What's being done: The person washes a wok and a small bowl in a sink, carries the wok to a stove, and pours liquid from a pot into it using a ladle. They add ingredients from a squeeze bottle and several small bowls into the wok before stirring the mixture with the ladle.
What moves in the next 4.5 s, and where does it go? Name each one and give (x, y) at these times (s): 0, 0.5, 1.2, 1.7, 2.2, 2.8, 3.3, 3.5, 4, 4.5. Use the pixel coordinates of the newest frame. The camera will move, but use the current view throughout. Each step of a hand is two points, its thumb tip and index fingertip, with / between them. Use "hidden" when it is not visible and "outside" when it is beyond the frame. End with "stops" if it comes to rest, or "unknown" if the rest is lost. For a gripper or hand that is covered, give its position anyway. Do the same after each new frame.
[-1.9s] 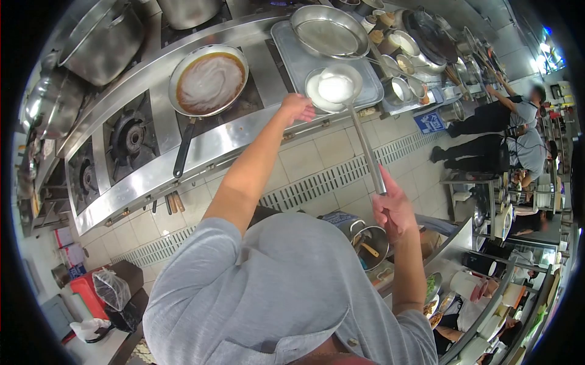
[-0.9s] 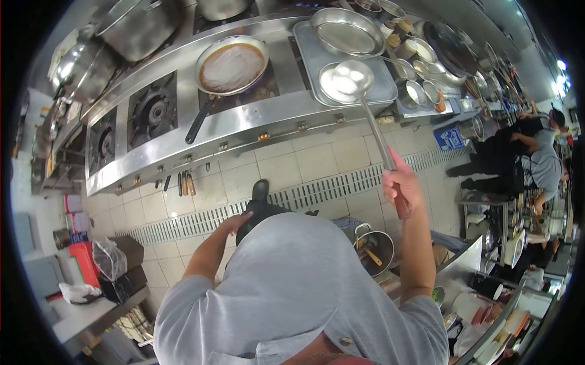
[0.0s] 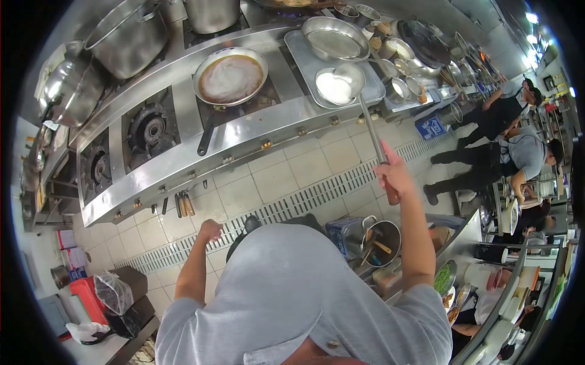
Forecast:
long steel ladle: (368, 120) (368, 116) (375, 110) (369, 119) (365, 120) (374, 113) (367, 118) (364, 117) (370, 114) (367, 122)
left hand: (221, 227)/(221, 231) (244, 285)/(248, 283) (230, 243)/(232, 243) (226, 248)/(227, 250) (222, 244)/(224, 247) stops
right hand: (377, 169)/(381, 142) (384, 160)/(385, 140) (384, 167)/(390, 136) (382, 165)/(382, 141) (386, 157)/(381, 141) (381, 166)/(387, 138) (379, 164)/(379, 141) (384, 157)/(381, 139) (383, 166)/(384, 140) (378, 171)/(380, 142)

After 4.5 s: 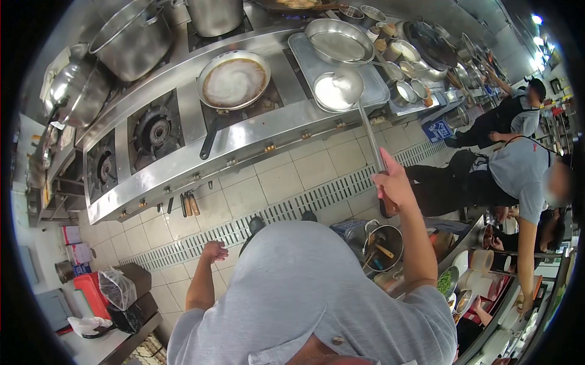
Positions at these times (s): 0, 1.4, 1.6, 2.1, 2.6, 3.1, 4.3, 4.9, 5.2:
long steel ladle: (367, 128) (368, 128) (365, 127) (371, 120) (366, 125) (357, 123) (351, 121) (361, 118) (358, 122)
left hand: (223, 243)/(225, 245) (224, 247)/(225, 250) (215, 229)/(219, 233) (200, 140)/(206, 148) (207, 135)/(216, 141) stops
right hand: (377, 178)/(381, 149) (382, 174)/(382, 152) (388, 169)/(383, 150) (381, 175)/(385, 148) (372, 177)/(377, 150) (383, 167)/(378, 149) (363, 168)/(370, 149) (363, 174)/(372, 146) (361, 180)/(370, 151)

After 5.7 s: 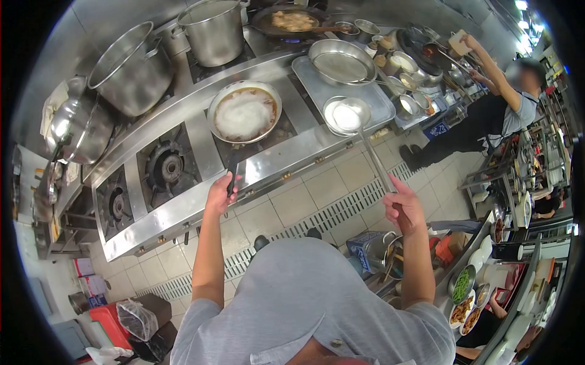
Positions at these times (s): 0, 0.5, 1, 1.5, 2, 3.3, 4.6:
long steel ladle: (369, 150) (382, 150) (373, 153) (374, 150) (380, 150) (385, 150) (385, 151)

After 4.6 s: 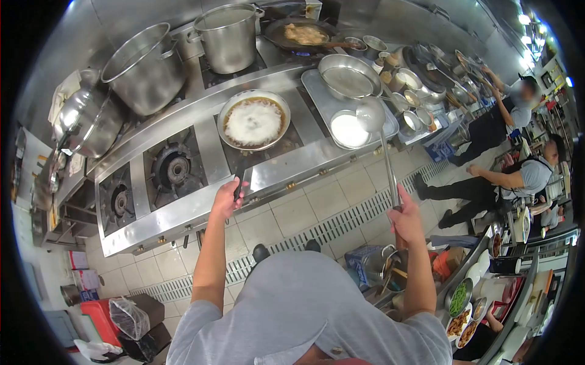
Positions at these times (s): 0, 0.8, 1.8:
long steel ladle: (388, 163) (376, 164) (375, 166)

